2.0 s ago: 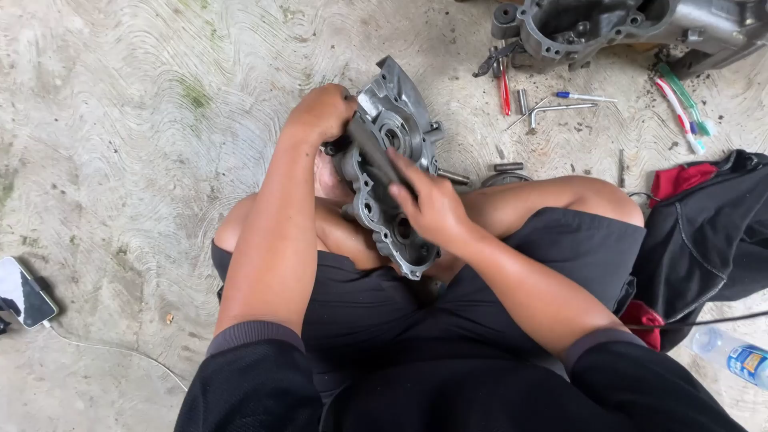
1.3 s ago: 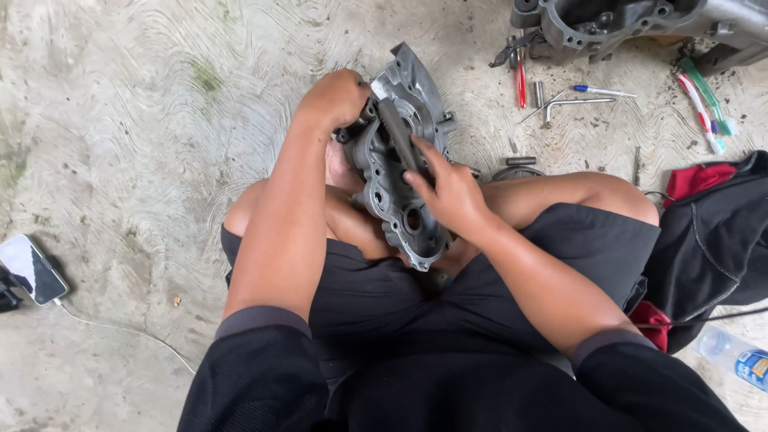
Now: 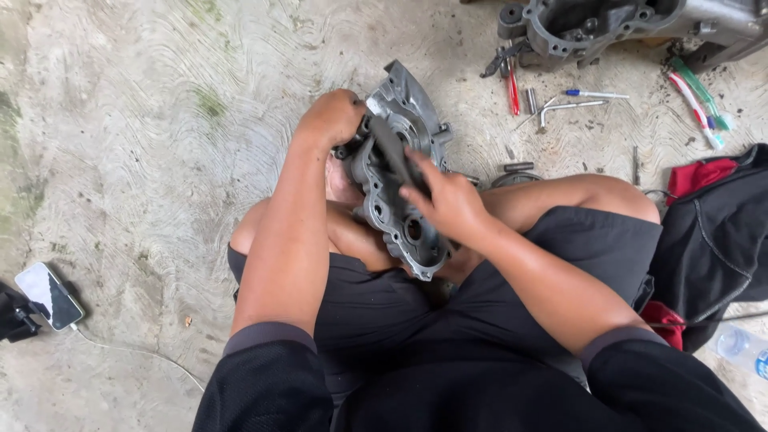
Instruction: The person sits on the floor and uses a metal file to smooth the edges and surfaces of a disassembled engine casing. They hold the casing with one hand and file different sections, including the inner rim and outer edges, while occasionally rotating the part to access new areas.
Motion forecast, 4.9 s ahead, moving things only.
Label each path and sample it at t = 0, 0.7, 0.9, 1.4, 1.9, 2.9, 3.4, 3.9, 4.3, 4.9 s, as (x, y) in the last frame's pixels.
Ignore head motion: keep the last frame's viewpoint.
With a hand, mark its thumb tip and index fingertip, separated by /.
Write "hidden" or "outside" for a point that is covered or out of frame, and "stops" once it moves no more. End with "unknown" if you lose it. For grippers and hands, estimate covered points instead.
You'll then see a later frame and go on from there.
long flat metal file: (402, 172) (389, 194) (405, 169) (404, 175) (395, 196) (394, 195) (409, 168) (401, 181) (409, 157) (413, 161)
right hand: (403, 193)/(406, 151) (390, 212)/(385, 170) (404, 186)/(407, 146) (407, 193)/(410, 155) (397, 219)/(394, 172) (400, 215)/(397, 171) (412, 183)/(411, 144) (403, 197)/(399, 161) (412, 178)/(411, 141) (416, 178)/(413, 137)

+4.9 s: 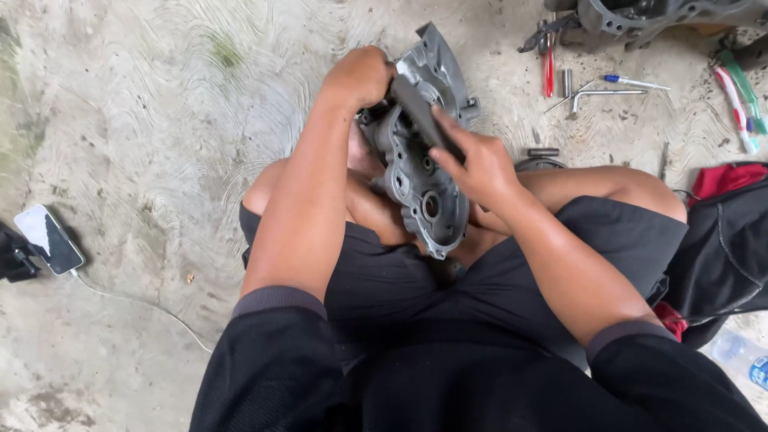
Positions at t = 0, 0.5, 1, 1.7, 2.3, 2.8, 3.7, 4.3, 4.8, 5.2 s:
grey metal engine casing half: (421, 144) (422, 146) (425, 147) (427, 145) (437, 144) (439, 151) (435, 142) (439, 146) stops
long flat metal file: (437, 136) (436, 150) (449, 157) (457, 122) (468, 123) (473, 102) (465, 107) (467, 109) (467, 113) (464, 115)
left hand: (387, 76)/(380, 82) (385, 74)/(377, 82) (397, 73)/(389, 76) (402, 68)/(404, 68) (423, 69)/(419, 60) (437, 83)/(435, 59) (425, 71)/(422, 51) (419, 77)/(416, 64) (430, 89)/(418, 82) (423, 78)/(413, 84)
right hand: (438, 155)/(439, 110) (437, 171)/(441, 121) (447, 166)/(456, 123) (456, 117)/(464, 81) (466, 111)/(478, 79) (473, 86)/(483, 55) (461, 111)/(472, 62) (462, 110)/(471, 58) (456, 111)/(461, 68) (459, 119)/(466, 71)

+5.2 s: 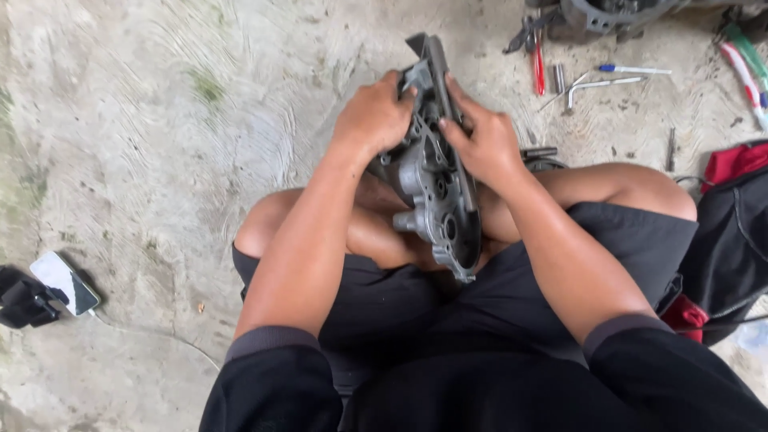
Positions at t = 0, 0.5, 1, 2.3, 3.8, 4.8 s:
long flat metal file: (454, 122) (459, 132) (459, 127) (455, 144) (459, 150) (460, 149)
right hand: (448, 127)/(451, 77) (453, 131)/(456, 84) (454, 122)/(457, 83) (450, 141)/(452, 95) (453, 136)/(456, 94) (446, 148)/(444, 105)

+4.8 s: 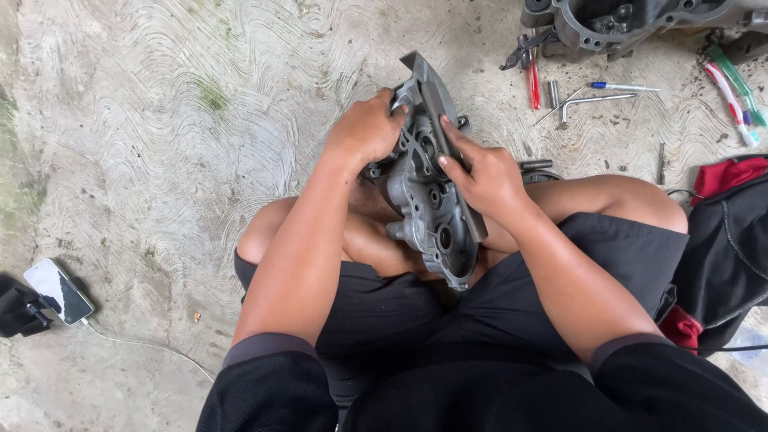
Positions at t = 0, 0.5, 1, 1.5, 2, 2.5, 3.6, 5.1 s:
long flat metal file: (454, 161) (448, 153) (442, 132) (441, 124) (441, 145) (454, 157) stops
right hand: (440, 160)/(438, 120) (437, 156)/(435, 114) (435, 138)/(437, 94) (437, 128)/(437, 81) (426, 153)/(425, 105) (439, 154)/(442, 118) (446, 160)/(448, 119) (448, 157)/(452, 117)

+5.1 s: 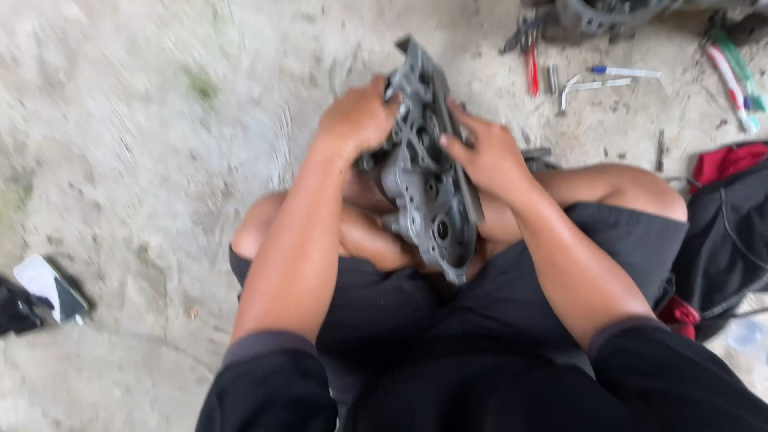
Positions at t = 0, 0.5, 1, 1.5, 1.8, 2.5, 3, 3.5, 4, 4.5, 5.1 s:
long flat metal file: (457, 146) (458, 149) (451, 142) (444, 148) (443, 141) (446, 148) (445, 127) (446, 135) (454, 141) (456, 141) (449, 131)
right hand: (448, 144)/(452, 103) (442, 147)/(446, 106) (439, 141)/(437, 99) (426, 157)/(424, 104) (435, 145)/(429, 96) (430, 141)/(430, 96) (433, 126)/(434, 83) (432, 134)/(432, 90) (439, 139)/(435, 96) (446, 138)/(441, 99) (441, 131)/(439, 93)

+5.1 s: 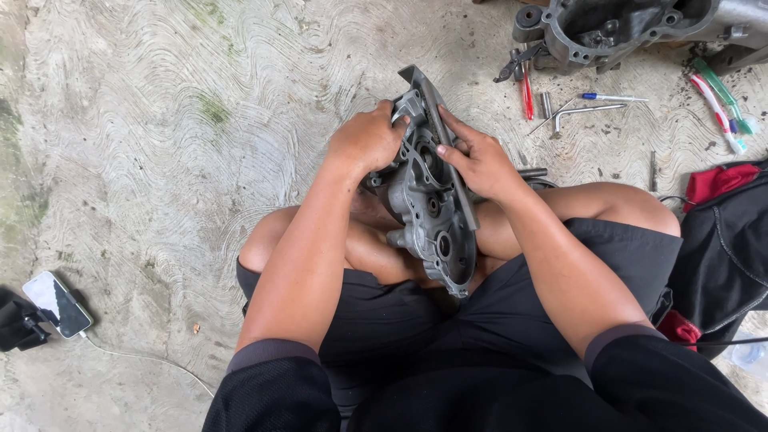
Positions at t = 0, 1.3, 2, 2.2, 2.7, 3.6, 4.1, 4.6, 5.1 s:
grey metal engine casing half: (424, 182) (425, 183) (424, 184) (424, 183) (425, 182) (425, 184) (427, 176) (411, 218) (354, 122)
long flat metal file: (449, 154) (452, 166) (444, 152) (447, 155) (452, 156) (451, 147) (456, 151) (517, 115) (638, 41)
left hand: (403, 121)/(387, 118) (400, 123)/(386, 117) (402, 122)/(387, 115) (402, 122)/(387, 118) (400, 122)/(387, 116) (399, 126)/(383, 113) (405, 123)/(375, 98) (373, 236)/(335, 176) (359, 243)/(309, 194)
right hand: (441, 153)/(438, 117) (441, 166)/(439, 125) (431, 153)/(429, 109) (432, 155)/(429, 111) (436, 158)/(431, 115) (438, 150)/(432, 111) (448, 155)/(440, 116) (515, 117)/(534, 56) (574, 120)/(555, 104)

